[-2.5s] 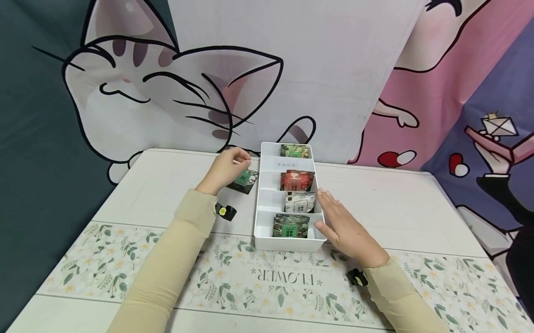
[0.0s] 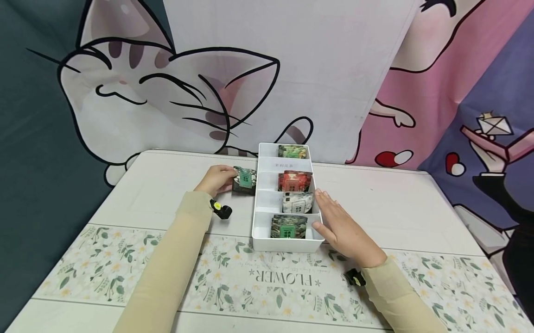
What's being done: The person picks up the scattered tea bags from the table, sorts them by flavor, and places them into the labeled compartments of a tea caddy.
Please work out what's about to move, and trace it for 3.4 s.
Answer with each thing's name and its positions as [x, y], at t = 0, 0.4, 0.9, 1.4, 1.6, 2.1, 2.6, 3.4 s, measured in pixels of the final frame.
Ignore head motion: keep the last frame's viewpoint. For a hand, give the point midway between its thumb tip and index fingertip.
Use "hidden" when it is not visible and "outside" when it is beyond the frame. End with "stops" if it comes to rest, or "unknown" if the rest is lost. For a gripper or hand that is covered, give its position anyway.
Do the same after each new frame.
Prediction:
green and black tea bag: [244, 180] [245, 176] [243, 166] [242, 152] [247, 146] [268, 140] [284, 145] hidden
left hand: [236, 172] [236, 167] [235, 157] [231, 144] [235, 139] [255, 134] [271, 139] unknown

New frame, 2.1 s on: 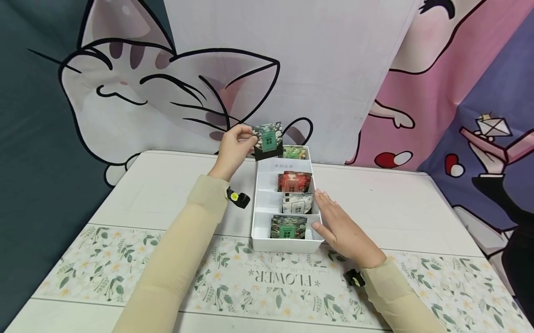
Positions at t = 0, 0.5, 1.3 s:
green and black tea bag: [268, 141] [283, 146] hidden
left hand: [255, 135] [271, 140] unknown

